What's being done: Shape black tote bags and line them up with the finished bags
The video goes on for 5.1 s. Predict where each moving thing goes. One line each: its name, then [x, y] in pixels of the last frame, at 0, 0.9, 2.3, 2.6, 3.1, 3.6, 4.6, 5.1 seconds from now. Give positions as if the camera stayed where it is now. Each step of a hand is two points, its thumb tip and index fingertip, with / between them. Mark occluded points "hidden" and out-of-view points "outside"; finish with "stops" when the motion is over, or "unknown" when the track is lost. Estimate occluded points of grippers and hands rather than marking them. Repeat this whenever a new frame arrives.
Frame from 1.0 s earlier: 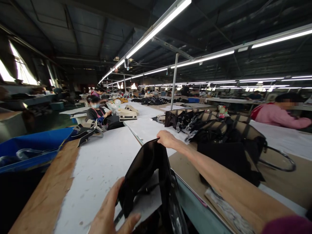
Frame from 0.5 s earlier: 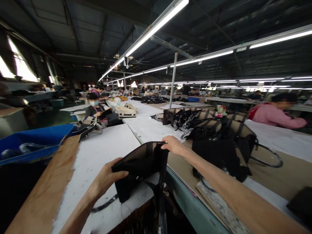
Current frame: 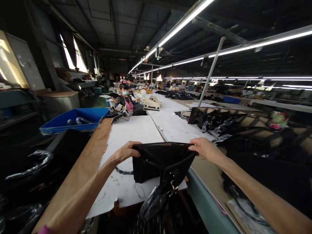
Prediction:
black tote bag with plastic-wrapped handles: [163, 166] [162, 166] [162, 163] [161, 162] [167, 164] [166, 164] [174, 170] [160, 174]
left hand: [138, 156]/[143, 153] [143, 153]/[146, 149] [147, 149]/[150, 147] [147, 147]/[150, 147] [155, 146]/[153, 148] [161, 143]/[160, 146] [167, 143]/[168, 144] [150, 148]/[151, 150]
right hand: [191, 148]/[191, 150] [176, 148]/[176, 153] [176, 144]/[179, 149] [176, 144]/[180, 149] [176, 143]/[179, 148] [177, 142]/[179, 146] [194, 157]/[187, 152] [176, 147]/[169, 147]

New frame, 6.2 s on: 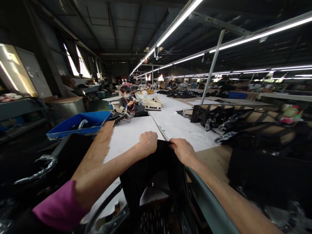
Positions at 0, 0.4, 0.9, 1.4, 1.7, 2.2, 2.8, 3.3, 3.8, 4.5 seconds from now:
black tote bag with plastic-wrapped handles: [156, 175] [155, 174] [155, 174] [156, 174] [156, 174] [154, 173] [155, 172] [154, 173] [152, 172] [151, 170]
left hand: [152, 144]/[155, 143] [158, 145]/[165, 143] [164, 146]/[167, 145] [163, 146]/[165, 147] [163, 144]/[164, 145] [159, 147]/[159, 141] [160, 142]/[161, 147] [162, 143]/[162, 148] [157, 142]/[156, 132] [158, 142]/[158, 145]
right hand: [170, 145]/[169, 148] [174, 145]/[172, 148] [174, 145]/[172, 148] [173, 146]/[173, 148] [172, 145]/[171, 145] [170, 145]/[167, 145] [170, 144]/[167, 145] [167, 145]/[165, 144] [168, 141]/[167, 145] [166, 141]/[167, 146]

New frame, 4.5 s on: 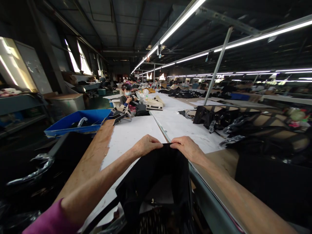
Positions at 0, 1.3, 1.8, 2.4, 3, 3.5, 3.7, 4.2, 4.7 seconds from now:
black tote bag with plastic-wrapped handles: [156, 177] [151, 180] [152, 181] [152, 186] [158, 187] [185, 229] [203, 187] [184, 176] [159, 168]
left hand: [163, 146]/[163, 150] [143, 153]/[140, 162] [145, 156]/[137, 165] [136, 168]/[127, 179] [123, 184]/[116, 202] [142, 194]/[142, 193] [92, 188]/[96, 167] [155, 180]/[153, 162] [128, 150]/[133, 150]
right hand: [172, 145]/[173, 150] [163, 144]/[166, 151] [158, 146]/[159, 151] [151, 150]/[155, 156] [174, 151]/[175, 149] [153, 181]/[157, 184] [193, 152]/[192, 153] unknown

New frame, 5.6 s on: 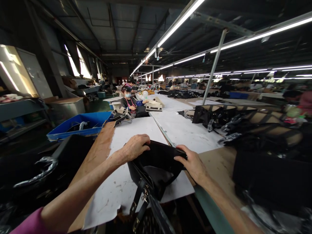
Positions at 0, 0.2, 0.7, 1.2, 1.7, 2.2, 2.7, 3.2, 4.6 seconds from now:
black tote bag with plastic-wrapped handles: [157, 169] [157, 169] [155, 168] [156, 166] [155, 165] [153, 164] [153, 163] [155, 165] [174, 177]
left hand: [150, 148]/[150, 148] [149, 146]/[148, 149] [147, 144]/[145, 145] [146, 142]/[148, 143] [146, 141]/[148, 143] [146, 141]/[148, 142] [146, 141]/[150, 137] [148, 141]/[152, 135] [158, 146]/[152, 130]
right hand: [177, 156]/[176, 149] [178, 155]/[176, 151] [176, 152]/[175, 152] [177, 148]/[174, 143] [172, 145]/[171, 143] [163, 142]/[163, 144] [151, 140]/[151, 143] [177, 145]/[180, 152] [171, 149]/[173, 150]

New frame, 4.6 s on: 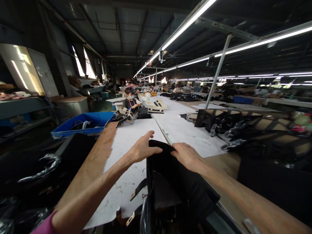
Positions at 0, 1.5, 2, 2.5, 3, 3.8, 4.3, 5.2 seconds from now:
black tote bag with plastic-wrapped handles: [175, 182] [181, 181] [173, 183] [171, 181] [171, 177] stops
left hand: [161, 149]/[155, 132] [159, 181]/[147, 149] [139, 166]/[144, 163] [138, 160]/[143, 158] [139, 152]/[143, 154] [164, 154]/[165, 150] [165, 151]/[165, 151] [165, 149]/[170, 145]
right hand: [173, 152]/[175, 154] [165, 145]/[167, 147] [184, 153]/[187, 158] [181, 155]/[188, 161] stops

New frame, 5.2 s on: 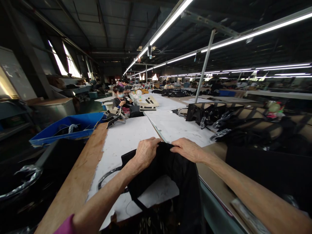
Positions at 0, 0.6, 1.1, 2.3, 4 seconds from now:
black tote bag with plastic-wrapped handles: [166, 174] [165, 175] [164, 173] [163, 177] [153, 178]
left hand: [157, 146]/[161, 141] [160, 146]/[164, 146] [161, 146]/[164, 146] [167, 145]/[166, 147] [130, 173]/[129, 166]

